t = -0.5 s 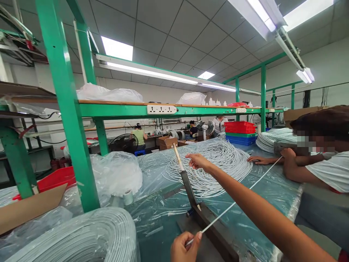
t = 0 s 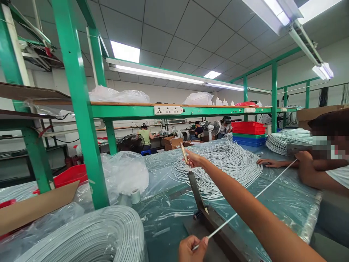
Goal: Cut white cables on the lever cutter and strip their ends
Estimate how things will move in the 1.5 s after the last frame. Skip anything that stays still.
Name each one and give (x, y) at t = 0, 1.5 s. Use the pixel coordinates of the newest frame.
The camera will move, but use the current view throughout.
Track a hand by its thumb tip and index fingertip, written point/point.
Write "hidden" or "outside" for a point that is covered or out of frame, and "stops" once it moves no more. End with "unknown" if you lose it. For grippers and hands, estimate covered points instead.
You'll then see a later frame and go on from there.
cutter lever with blade and wooden handle: (189, 169) (246, 215)
white cable: (222, 226) (214, 234)
left hand: (208, 233)/(199, 252) (208, 240)/(209, 255)
right hand: (183, 153)/(182, 160) (258, 211)/(248, 209)

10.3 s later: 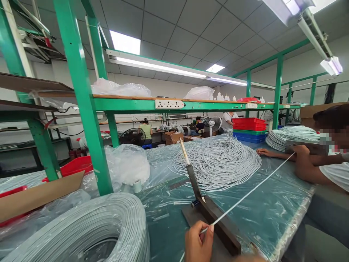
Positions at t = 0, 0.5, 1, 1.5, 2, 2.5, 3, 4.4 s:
cutter lever with blade and wooden handle: (189, 164) (187, 162) (195, 158) (235, 194) (237, 196) (233, 197) (235, 206) (234, 206)
white cable: (224, 215) (220, 215) (218, 214) (218, 217) (219, 218) (216, 217) (213, 218) (217, 221)
left hand: (212, 222)/(212, 236) (210, 220)/(204, 237) (207, 219)/(202, 235) (211, 222)/(204, 238) (210, 225)/(207, 239) (207, 221)/(210, 230) (210, 219)/(204, 233) (211, 218)/(212, 234)
right hand: outside (184, 148)/(184, 155) (198, 137)/(191, 150) (240, 188)/(241, 192) (242, 190)/(234, 187) (240, 194)/(243, 199) (252, 215)/(254, 216) (249, 212)/(252, 217)

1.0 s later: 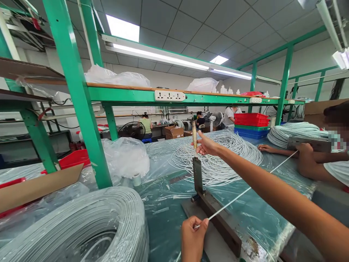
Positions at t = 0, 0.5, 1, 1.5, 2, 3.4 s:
cutter lever with blade and wooden handle: (196, 153) (242, 194) (244, 196) (239, 197) (241, 206) (240, 206)
left hand: (208, 216)/(201, 232) (211, 219)/(203, 235) (210, 222)/(207, 236) (207, 217)/(210, 226) (210, 216)/(204, 229) (212, 215)/(212, 230)
right hand: (199, 131)/(192, 145) (245, 185)/(245, 189) (246, 188)/(238, 185) (245, 192)/(247, 197) (257, 214)/(258, 215) (253, 211)/(256, 215)

